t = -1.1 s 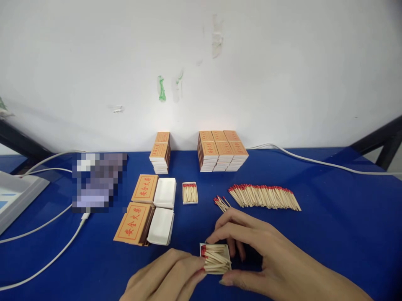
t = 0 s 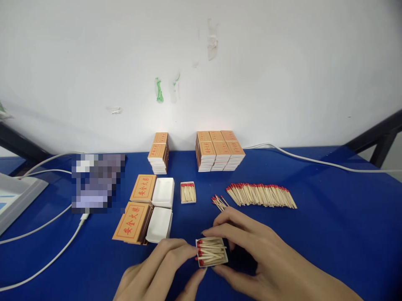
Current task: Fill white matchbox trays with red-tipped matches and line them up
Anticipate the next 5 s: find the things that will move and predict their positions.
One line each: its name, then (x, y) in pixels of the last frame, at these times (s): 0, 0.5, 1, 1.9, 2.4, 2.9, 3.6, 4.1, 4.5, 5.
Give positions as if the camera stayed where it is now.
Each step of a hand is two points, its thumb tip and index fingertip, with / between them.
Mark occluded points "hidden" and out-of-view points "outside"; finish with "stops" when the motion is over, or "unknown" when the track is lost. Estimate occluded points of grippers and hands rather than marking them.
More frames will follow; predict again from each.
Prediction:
white matchbox tray with matches: (212, 252) (214, 258) (214, 258) hidden hidden (208, 266) (208, 265) (207, 265) (207, 266) (206, 261)
small bunch of red-tipped matches: (220, 203) (220, 203) (220, 203) (220, 203) (220, 203) (219, 210) (219, 217) (204, 262) hidden hidden
right hand: (219, 265)/(199, 243) (222, 253)/(210, 240) (218, 259)/(212, 250) (234, 206)/(230, 205) (221, 208)/(227, 201) (223, 207)/(222, 209) (227, 219)/(227, 225) (220, 262)/(219, 275) (215, 258)/(213, 271) (223, 263)/(216, 270)

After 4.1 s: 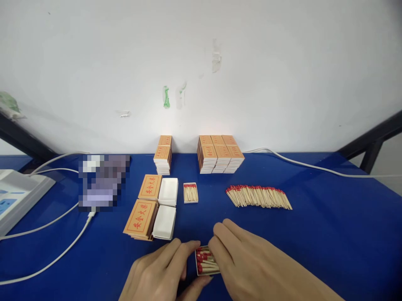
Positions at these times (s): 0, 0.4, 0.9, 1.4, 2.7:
right hand: (222, 256)/(220, 268) (217, 253)/(215, 265) (223, 259)/(218, 264) (225, 251)/(215, 262) (211, 254)/(206, 255)

